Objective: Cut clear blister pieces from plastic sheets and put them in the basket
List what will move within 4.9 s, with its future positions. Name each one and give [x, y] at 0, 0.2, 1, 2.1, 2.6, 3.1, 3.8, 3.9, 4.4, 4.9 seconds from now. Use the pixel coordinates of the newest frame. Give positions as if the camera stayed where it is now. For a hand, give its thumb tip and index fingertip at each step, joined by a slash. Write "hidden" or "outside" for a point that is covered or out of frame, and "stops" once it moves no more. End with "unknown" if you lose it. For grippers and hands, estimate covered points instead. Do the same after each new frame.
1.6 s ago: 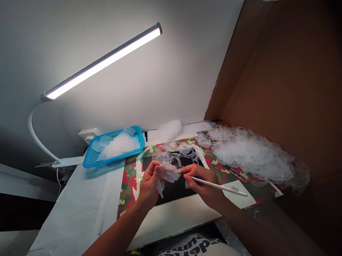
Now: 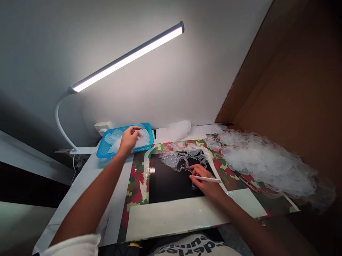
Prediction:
white craft knife: [206, 178] [212, 177] [197, 156] [182, 169] [182, 174] [215, 153] [203, 163] [202, 163] [225, 163] [211, 172]
clear plastic sheet remnant: [184, 162] [185, 164] [181, 161] [177, 161] [178, 161] [181, 163] [190, 168] [191, 167] [199, 168] [196, 166]
single clear blister piece: [170, 160] [170, 160] [176, 159] [166, 165] [166, 165] [188, 150] [176, 172] [176, 173] [167, 172] [171, 173]
left hand: [140, 132]/[142, 130] [145, 134]/[145, 133] [174, 158]/[171, 157] [166, 182]/[169, 174] [164, 182]/[169, 175] [162, 182]/[169, 176] [180, 175]/[181, 172] [179, 176]/[180, 172] [170, 169]/[173, 164] [168, 166]/[174, 162]
right hand: [191, 174]/[195, 179] [197, 176]/[201, 182] [182, 152]/[184, 158] [171, 172]/[174, 175] [170, 173]/[172, 177] [195, 147]/[196, 151] [184, 165]/[188, 171] [183, 166]/[186, 172] [206, 156]/[208, 162] [197, 168]/[200, 173]

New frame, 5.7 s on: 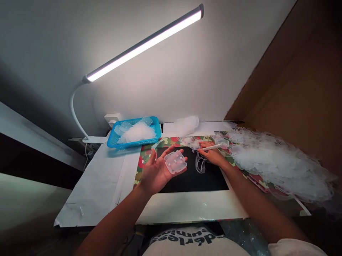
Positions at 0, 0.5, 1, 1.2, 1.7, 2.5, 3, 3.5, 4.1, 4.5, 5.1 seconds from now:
white craft knife: [211, 147] [223, 148] [325, 140] [261, 131] [221, 153] [229, 180] [238, 140] [253, 175] [254, 201] [235, 199] [248, 217]
clear plastic sheet remnant: [197, 154] [203, 152] [297, 153] hidden hidden hidden hidden hidden hidden hidden hidden
single clear blister piece: [175, 163] [145, 133] hidden hidden hidden hidden hidden hidden hidden hidden hidden
clear plastic blister sheet: [186, 126] [186, 126] [186, 126] [186, 126] [183, 154] [188, 165] [191, 144] [190, 143] [185, 165] [185, 165] [183, 178]
left hand: [154, 147]/[176, 146] [152, 134]/[147, 126] [159, 123]/[157, 124] [185, 128]/[182, 128] [180, 141]/[179, 141] [165, 169]/[171, 168] [169, 124]/[166, 133] unknown
right hand: [198, 149]/[201, 153] [209, 146]/[210, 151] [298, 141]/[303, 146] [244, 130]/[243, 133] [212, 139]/[207, 139] [216, 172]/[212, 165] [221, 131]/[219, 135] [230, 158]/[223, 154] [241, 178]/[235, 176] [223, 191]/[218, 180] [226, 205]/[219, 200]

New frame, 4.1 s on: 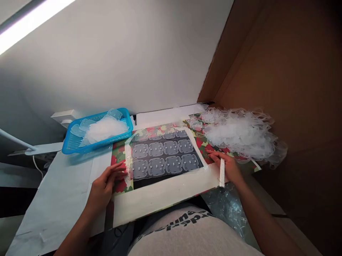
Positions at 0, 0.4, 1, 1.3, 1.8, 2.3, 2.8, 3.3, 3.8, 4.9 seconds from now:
white craft knife: [222, 173] [208, 175] [216, 189] [210, 137] [194, 143] [191, 156] [203, 141] [192, 129] [206, 122] [188, 137]
clear plastic blister sheet: [163, 155] [163, 155] [161, 168] stops
stack of clear blister pieces: hidden hidden hidden hidden hidden hidden [176, 137] [174, 141] [165, 149] hidden
left hand: [118, 172]/[122, 165] [129, 168]/[133, 160] [132, 170]/[126, 176] [180, 161]/[180, 147] [180, 165]/[180, 149] [179, 166]/[182, 151] [176, 131]/[178, 141] [180, 142]/[174, 145] [166, 145]/[162, 145] [165, 159]/[168, 151]
right hand: [211, 156]/[208, 155] [198, 171]/[194, 162] [198, 184]/[194, 181] [196, 133]/[187, 136] [182, 147]/[184, 148] [182, 146]/[181, 147] [186, 140]/[189, 144] [177, 136]/[184, 138] [187, 125]/[192, 129] [179, 131]/[177, 133]

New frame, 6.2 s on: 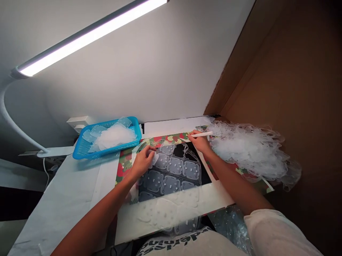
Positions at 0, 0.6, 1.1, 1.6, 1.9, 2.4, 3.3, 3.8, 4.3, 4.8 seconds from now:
white craft knife: [201, 134] [175, 149] [173, 159] [186, 159] [185, 141] [184, 138] [198, 164] [199, 165] [195, 162] [198, 163]
stack of clear blister pieces: [153, 159] hidden hidden [157, 155] [163, 161] [158, 161] [160, 172] stops
left hand: [157, 152]/[158, 152] [163, 165]/[163, 154] [162, 166]/[164, 156] unknown
right hand: [185, 137]/[188, 141] [165, 152]/[169, 154] [169, 149]/[168, 151] [171, 153]/[174, 158] [169, 147]/[175, 150] [175, 141]/[179, 143] [176, 165]/[179, 169] [179, 165]/[182, 169] [179, 161]/[185, 166] [181, 163]/[185, 167]

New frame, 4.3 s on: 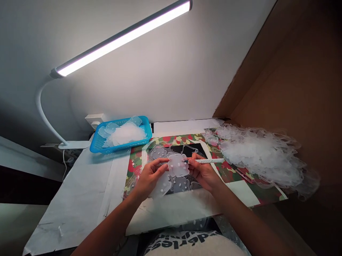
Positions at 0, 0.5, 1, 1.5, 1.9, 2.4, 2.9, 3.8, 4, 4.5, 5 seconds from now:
white craft knife: [206, 161] [209, 163] [217, 167] [223, 164] [212, 149] [215, 142] [216, 140] [217, 167] [216, 166] [216, 172] [237, 161]
clear plastic blister sheet: [174, 185] [174, 185] [174, 185] [174, 185] [176, 183] [177, 182] [177, 181] [176, 176] stops
right hand: [191, 160]/[195, 165] [193, 161]/[195, 166] [195, 164]/[196, 169] [203, 160]/[204, 165] [196, 152]/[200, 154] [200, 140]/[202, 145] [202, 141]/[204, 145] [203, 166]/[206, 170] [202, 166]/[205, 169] [201, 168]/[202, 171] [218, 154]/[219, 159]

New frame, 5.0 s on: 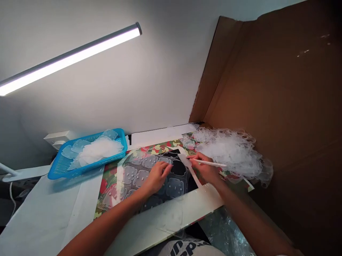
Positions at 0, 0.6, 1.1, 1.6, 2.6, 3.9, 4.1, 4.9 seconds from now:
white craft knife: [207, 163] [194, 156] [189, 161] [176, 168] [194, 161] [178, 155] [166, 163] [160, 174]
stack of clear blister pieces: [184, 160] [175, 169] [155, 172] [153, 172] [150, 173] [137, 181] hidden hidden
left hand: [171, 165]/[175, 169] [178, 169]/[175, 168] [159, 173]/[161, 170] [159, 184]/[161, 173] [159, 159]/[160, 167] [141, 169]/[143, 173] [146, 176]/[151, 167] [146, 177]/[152, 168]
right hand: [191, 159]/[193, 163] [179, 161]/[185, 164] [177, 162]/[181, 166] [163, 171]/[166, 174] [176, 159]/[179, 164] [165, 157]/[168, 161] [155, 166]/[158, 168] [153, 166]/[155, 170]

